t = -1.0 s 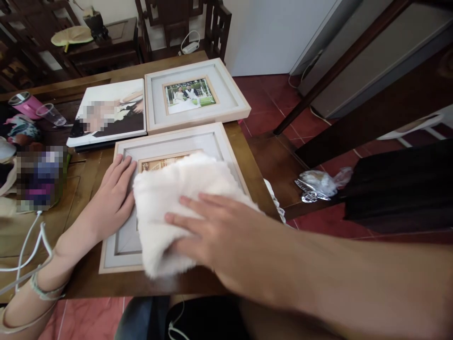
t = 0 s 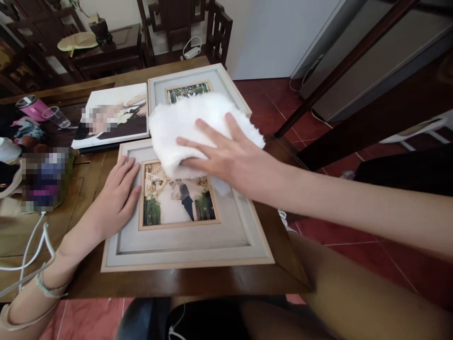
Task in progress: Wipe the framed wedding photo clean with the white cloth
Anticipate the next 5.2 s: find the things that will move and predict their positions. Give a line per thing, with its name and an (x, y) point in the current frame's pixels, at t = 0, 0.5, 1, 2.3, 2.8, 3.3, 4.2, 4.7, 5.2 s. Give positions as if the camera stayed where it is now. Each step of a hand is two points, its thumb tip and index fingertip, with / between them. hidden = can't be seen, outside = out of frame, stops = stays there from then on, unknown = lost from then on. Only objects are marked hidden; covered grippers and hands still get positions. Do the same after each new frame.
white cloth: (200, 134) (209, 243) (206, 157) (181, 149) (228, 227) (167, 145) (177, 160) (201, 233) (225, 145)
left hand: (140, 188)/(146, 162) (140, 188)/(144, 161) (139, 187)/(142, 163) (127, 182)/(131, 158) (134, 183)/(136, 163) (135, 183)/(134, 159) (129, 179)/(129, 154) (132, 179)/(132, 153) (141, 182)/(142, 163)
right hand: (216, 173)/(175, 168) (203, 282)/(182, 275) (215, 203)/(182, 193) (177, 189)/(153, 186) (200, 282)/(196, 277) (177, 172)/(158, 176) (178, 193)/(151, 193) (183, 293)/(177, 285) (222, 189)/(201, 182)

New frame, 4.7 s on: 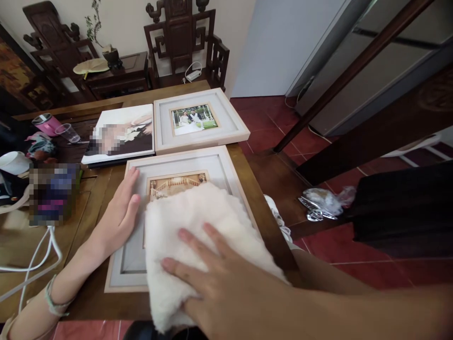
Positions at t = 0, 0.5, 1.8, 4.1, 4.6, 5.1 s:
white cloth: (205, 250) (228, 161) (208, 178) (213, 214) stops
framed wedding photo with golden backdrop: (180, 210) (180, 210) (177, 213) (184, 104) (189, 106) (194, 108)
left hand: (140, 196)/(140, 171) (148, 198)/(150, 179) (131, 206)/(117, 181) (153, 99)/(146, 97) unknown
right hand: (189, 316)/(182, 307) (226, 207)/(205, 199) (258, 236)/(181, 221) (217, 96)/(222, 90) unknown

